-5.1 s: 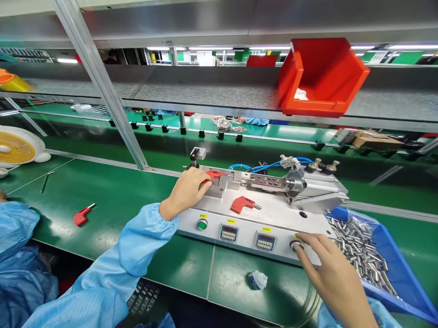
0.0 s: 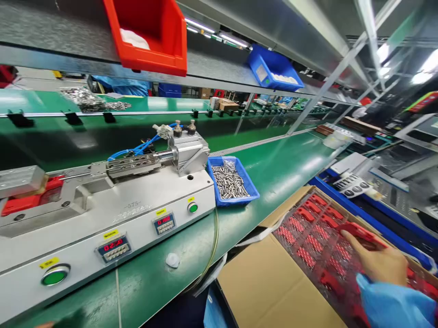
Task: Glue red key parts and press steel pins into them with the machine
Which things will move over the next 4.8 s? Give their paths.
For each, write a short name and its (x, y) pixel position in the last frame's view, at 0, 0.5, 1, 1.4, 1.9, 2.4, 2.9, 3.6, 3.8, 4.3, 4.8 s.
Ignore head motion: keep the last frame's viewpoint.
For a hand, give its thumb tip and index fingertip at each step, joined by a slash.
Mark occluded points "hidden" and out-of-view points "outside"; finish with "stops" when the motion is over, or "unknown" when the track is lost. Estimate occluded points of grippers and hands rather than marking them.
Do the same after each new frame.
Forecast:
red plastic key part: (363, 236) outside (120, 323) (119, 283) (115, 287) stops
small white glue bottle: (172, 261) (172, 261) (172, 261) (167, 247) (164, 267) (172, 256) (170, 258) (170, 258) (169, 258) (166, 259) (164, 261)
right hand: (336, 219)/(343, 235) outside (147, 290)/(165, 307) (158, 252)/(162, 242) (146, 270)/(144, 264) (153, 258)/(159, 249) (150, 260)/(159, 259) (149, 261)/(160, 261) (149, 259)/(158, 260) (149, 261)/(157, 262) (149, 262)/(156, 263)

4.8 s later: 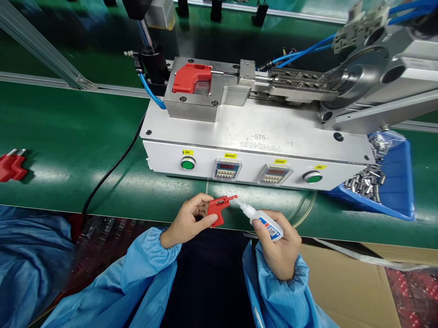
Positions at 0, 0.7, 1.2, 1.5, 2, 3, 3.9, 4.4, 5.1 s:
red plastic key part: (190, 77) (190, 77) (190, 77) (190, 77) (190, 77) (190, 77) (194, 70) (194, 77) (253, 98)
red plastic key part: (218, 210) (219, 210) (217, 213) (218, 212) (218, 214) (220, 207) (223, 207) (223, 208) (215, 201)
small white glue bottle: (266, 223) (269, 223) (269, 215) (261, 212) (264, 208) stops
steel pin sleeve: hidden hidden hidden hidden (400, 169) (301, 113) hidden hidden hidden
left hand: (218, 214)/(216, 206) (218, 215)/(216, 207) (219, 216)/(215, 208) (220, 217)/(215, 206) (220, 215)/(216, 205) (223, 209)/(221, 204) (222, 213)/(223, 204) (221, 212)/(222, 201) (216, 207)/(220, 191)
right hand: (253, 214)/(254, 217) (254, 215)/(254, 217) (267, 216)/(267, 207) (257, 217)/(256, 202) (387, 166)/(391, 173) (304, 107)/(295, 113) (223, 57)/(212, 70) (211, 69)/(206, 71) (270, 88)/(266, 99)

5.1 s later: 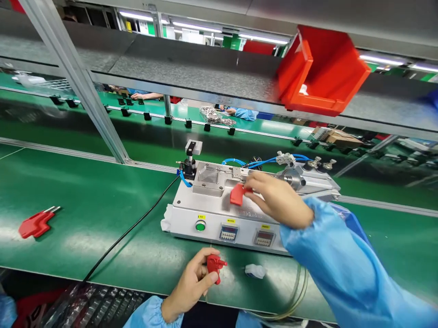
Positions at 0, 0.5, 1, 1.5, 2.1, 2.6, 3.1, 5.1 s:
red plastic key part: (238, 193) (244, 210) (244, 210) (244, 210) (244, 210) (244, 210) (245, 212) hidden
red plastic key part: (214, 266) (202, 268) (213, 167) (214, 173) (206, 177) stops
left hand: (217, 272)/(218, 256) (202, 264)/(204, 252) (209, 170)/(209, 165) (208, 175)/(204, 180) (198, 226)/(202, 226) (198, 234)/(200, 229) (249, 225)/(250, 211) unknown
right hand: (245, 190)/(244, 193) (279, 229)/(273, 227) (281, 274)/(275, 277) (280, 273)/(273, 274) (294, 239)/(293, 238) (288, 247)/(293, 238) (271, 272)/(262, 273) outside/(317, 327)

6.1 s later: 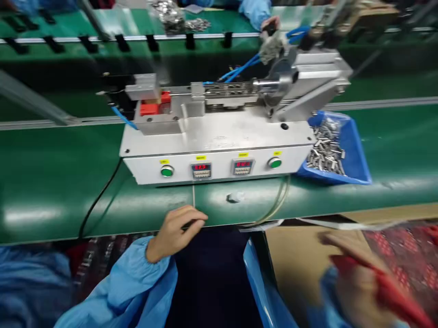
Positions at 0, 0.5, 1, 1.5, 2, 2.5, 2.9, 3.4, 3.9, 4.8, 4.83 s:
red plastic key part: (352, 269) (195, 210) (193, 207) (194, 207) (195, 207) (195, 207) (195, 207) (195, 208) (199, 208) (197, 215) (197, 216)
small white glue bottle: (235, 197) (235, 197) (232, 206) (230, 209) (235, 212) (234, 211) (234, 210) (232, 210) (238, 198) stops
left hand: (202, 219)/(207, 219) (197, 217)/(199, 213) (201, 208)/(200, 204) (202, 209)/(201, 205) (204, 209)/(203, 205) (203, 209)/(203, 205) (203, 209)/(203, 206) (203, 209)/(203, 205) (204, 208)/(205, 207) stops
right hand: (320, 254)/(287, 231) (243, 213)/(240, 206) (227, 206)/(228, 200) (225, 208)/(225, 205) (229, 207)/(228, 208) (229, 207)/(228, 208) (229, 206)/(228, 207) (229, 207)/(228, 207) (233, 202)/(235, 196) (302, 148)/(309, 149) (302, 149)/(309, 150)

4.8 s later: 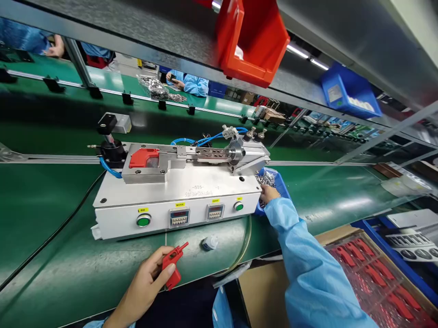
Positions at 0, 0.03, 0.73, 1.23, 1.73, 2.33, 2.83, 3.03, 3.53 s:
red plastic key part: (142, 158) (142, 158) (142, 158) (142, 158) (142, 158) (142, 158) (139, 150) (136, 116) (193, 176)
red plastic key part: (172, 266) (172, 266) (171, 267) (174, 257) (174, 258) (173, 257) (171, 257) (168, 258) (168, 255)
steel pin sleeve: hidden hidden (269, 186) (192, 152) (166, 145) (170, 144) hidden hidden hidden
left hand: (174, 260)/(178, 254) (174, 260)/(178, 254) (173, 261)/(177, 257) (176, 252)/(179, 250) (178, 255)/(179, 251) (177, 255)/(178, 251) (173, 254)/(179, 243) (169, 254)/(177, 243) (171, 252)/(176, 237)
right hand: (251, 189)/(255, 190) (251, 190)/(255, 190) (265, 187)/(265, 187) (189, 155)/(191, 157) (172, 143)/(169, 149) (170, 144)/(169, 149) (151, 147)/(151, 150) (153, 120)/(151, 123) (205, 174)/(201, 172)

